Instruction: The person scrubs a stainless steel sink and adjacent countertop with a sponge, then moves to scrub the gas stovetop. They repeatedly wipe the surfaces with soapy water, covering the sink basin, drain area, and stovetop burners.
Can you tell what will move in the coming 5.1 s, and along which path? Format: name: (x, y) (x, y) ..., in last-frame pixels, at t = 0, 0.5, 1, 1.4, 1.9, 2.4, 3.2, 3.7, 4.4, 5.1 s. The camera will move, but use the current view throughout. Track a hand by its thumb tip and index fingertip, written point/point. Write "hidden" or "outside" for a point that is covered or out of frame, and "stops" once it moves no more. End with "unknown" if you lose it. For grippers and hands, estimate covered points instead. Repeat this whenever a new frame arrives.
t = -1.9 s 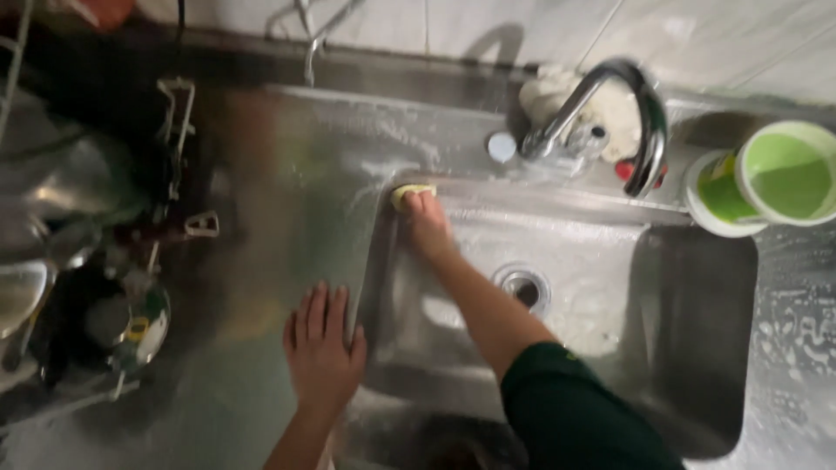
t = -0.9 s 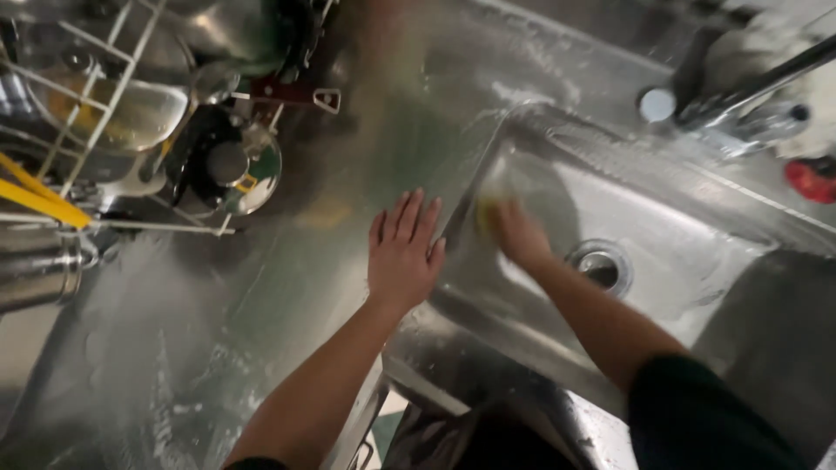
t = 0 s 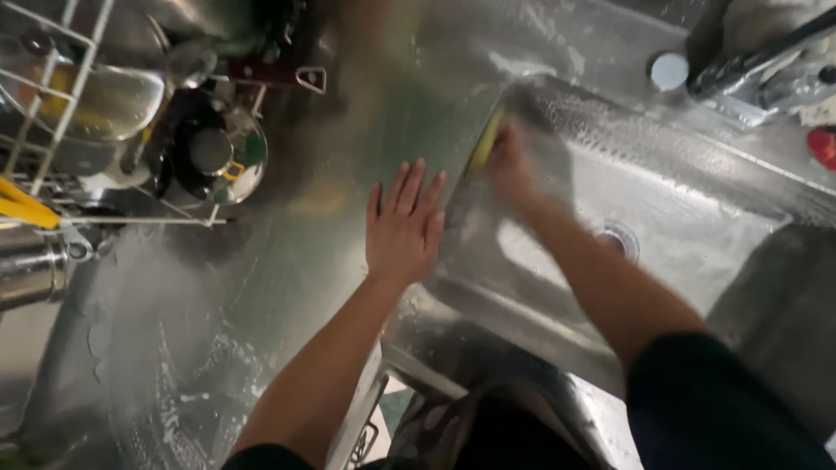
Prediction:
yellow sponge: (489, 140) (433, 271) (487, 157) (530, 150) (655, 201) (492, 274) (486, 312) (428, 285) (487, 315) (659, 369)
left hand: (436, 214)/(440, 177) (438, 216)/(437, 177) (436, 213)/(432, 173) (438, 215)/(434, 177) (441, 215)/(437, 178) (439, 220)/(432, 180) (444, 224)/(439, 183) (449, 223)/(446, 187) (457, 228)/(456, 193) (443, 256)/(443, 219)
right hand: (488, 147)/(489, 135) (440, 265)/(444, 248) (483, 180)/(490, 155) (530, 183)/(522, 160) (641, 224)/(648, 202) (501, 270)/(494, 271) (500, 322)/(507, 317) (438, 293)/(436, 276) (491, 332)/(487, 321) (673, 394)/(678, 365)

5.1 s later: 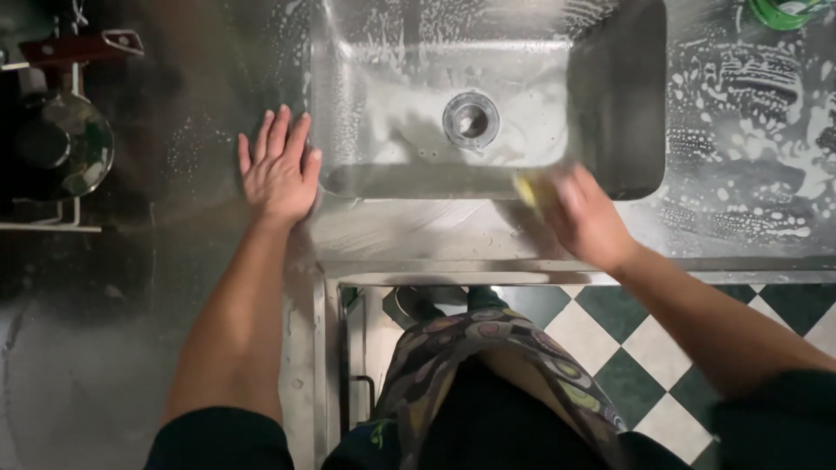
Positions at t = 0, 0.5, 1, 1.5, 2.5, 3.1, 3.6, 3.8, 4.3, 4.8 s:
yellow sponge: (530, 191) (496, 192) (549, 257) (647, 201) (650, 65) (515, 71) (606, 40) (455, 19) (504, 59) (467, 191)
left hand: (316, 157)/(305, 119) (317, 163)/(308, 124) (317, 157)/(309, 119) (314, 170)/(304, 134) (310, 152)/(303, 115) (314, 152)/(308, 114) (310, 148)/(302, 111) (312, 146)/(306, 104) (302, 148)/(296, 106) (296, 150)/(288, 108)
right hand: (548, 209)/(542, 179) (509, 222)/(509, 199) (572, 279)/(549, 273) (662, 216)/(640, 201) (649, 99)/(646, 73) (493, 93)/(506, 75) (581, 50)/(606, 35) (443, 36)/(458, 20) (505, 74)/(505, 61) (469, 196)/(464, 195)

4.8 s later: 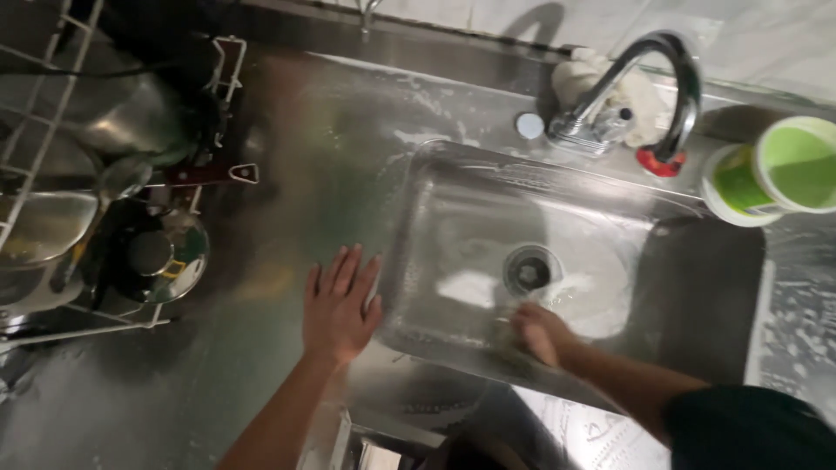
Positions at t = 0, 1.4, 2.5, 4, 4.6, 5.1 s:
yellow sponge: (517, 321) (478, 194) (443, 183) (631, 318) (473, 211) (634, 248)
left hand: (374, 296)/(372, 258) (381, 296)/(385, 257) (381, 286)/(381, 246) (396, 291)/(393, 254) stops
right hand: (519, 328)/(513, 325) (471, 217)/(467, 208) (437, 200)/(439, 193) (630, 332)/(631, 321) (475, 234)/(476, 224) (630, 275)/(627, 263)

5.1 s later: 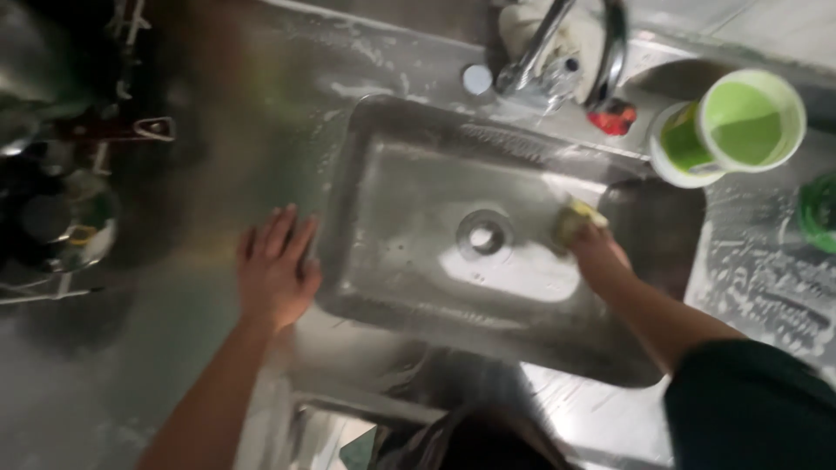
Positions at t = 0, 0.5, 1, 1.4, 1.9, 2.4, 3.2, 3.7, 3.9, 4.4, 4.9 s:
yellow sponge: (579, 219) (365, 226) (574, 192) (637, 221) (543, 337) (484, 311) (617, 280) (661, 249) (641, 212) (598, 175) (685, 114)
left hand: (312, 262)/(311, 221) (310, 276)/(306, 235) (315, 265)/(312, 224) (306, 274)/(304, 234) (297, 289)/(292, 243) (328, 275)/(322, 245) (593, 272)/(584, 260) (596, 271)/(597, 265) (541, 252)/(543, 244) (522, 230)/(524, 222) (589, 197)/(582, 185)
right hand: (573, 247)/(572, 234) (383, 249)/(376, 237) (564, 211)/(566, 199) (629, 250)/(627, 228) (525, 343)/(543, 341) (513, 300)/(493, 288) (676, 288)/(662, 266) (664, 249)/(644, 214) (638, 210)/(621, 200) (587, 166)/(572, 193) (672, 129)/(691, 106)

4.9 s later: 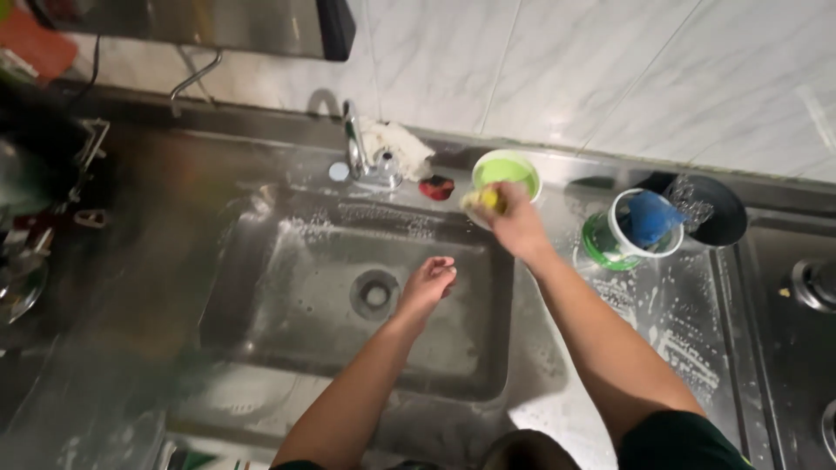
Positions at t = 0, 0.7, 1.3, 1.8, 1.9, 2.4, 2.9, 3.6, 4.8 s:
yellow sponge: (483, 201) (478, 170) (813, 347) outside outside outside outside (715, 261) (743, 299)
green and white tub holding a blue scouring pad: (632, 230) (632, 230) (632, 230) (632, 230) (635, 202) (600, 209) (592, 214) stops
dark pot holding steel wool: (707, 211) (707, 211) (707, 211) (701, 190) (694, 187) (652, 179) (646, 194) stops
left hand: (453, 270)/(452, 262) (467, 190)/(478, 192) (514, 276)/(515, 266) (703, 236)/(696, 210) (688, 227)/(675, 210) (668, 219)/(653, 205) (668, 291)/(672, 266) (610, 328)/(606, 307) (586, 258)/(565, 250)
right hand: (475, 212)/(489, 196) (488, 171)/(491, 167) outside/(831, 354) outside outside (813, 321)/outside outside (744, 272)/(740, 256) (757, 309)/(753, 298)

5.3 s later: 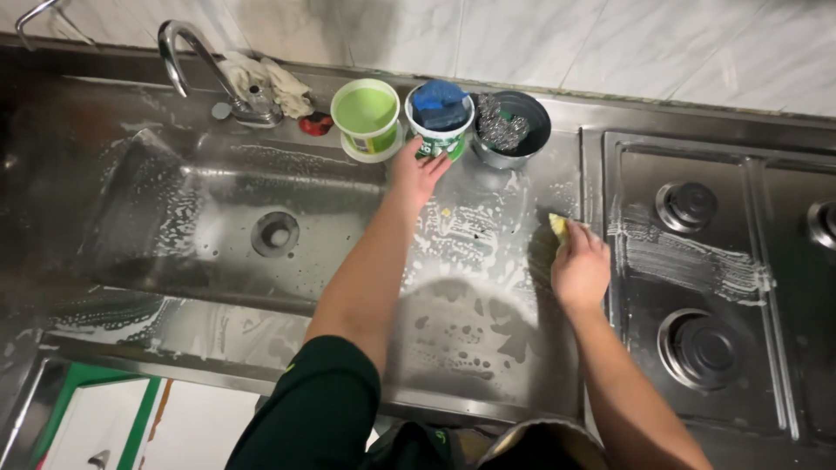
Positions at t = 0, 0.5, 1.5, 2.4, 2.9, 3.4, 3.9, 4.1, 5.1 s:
yellow sponge: (559, 230) (358, 225) (653, 218) (728, 233) (774, 412) (765, 292) (791, 427) (758, 422) (634, 354)
left hand: (417, 141)/(426, 141) (290, 262)/(291, 253) (381, 236)/(386, 226) (548, 313)/(548, 296) (537, 408)/(538, 391) (549, 459)/(545, 439) outside/(687, 457) outside/(662, 466) (480, 349)/(486, 338)
right hand: (564, 241)/(567, 224) (386, 236)/(372, 218) (631, 241)/(633, 229) (731, 262)/(721, 248) (782, 445)/(766, 411) (760, 324)/(752, 293) (803, 449)/(779, 428) (774, 449)/(748, 420) (629, 373)/(629, 347)

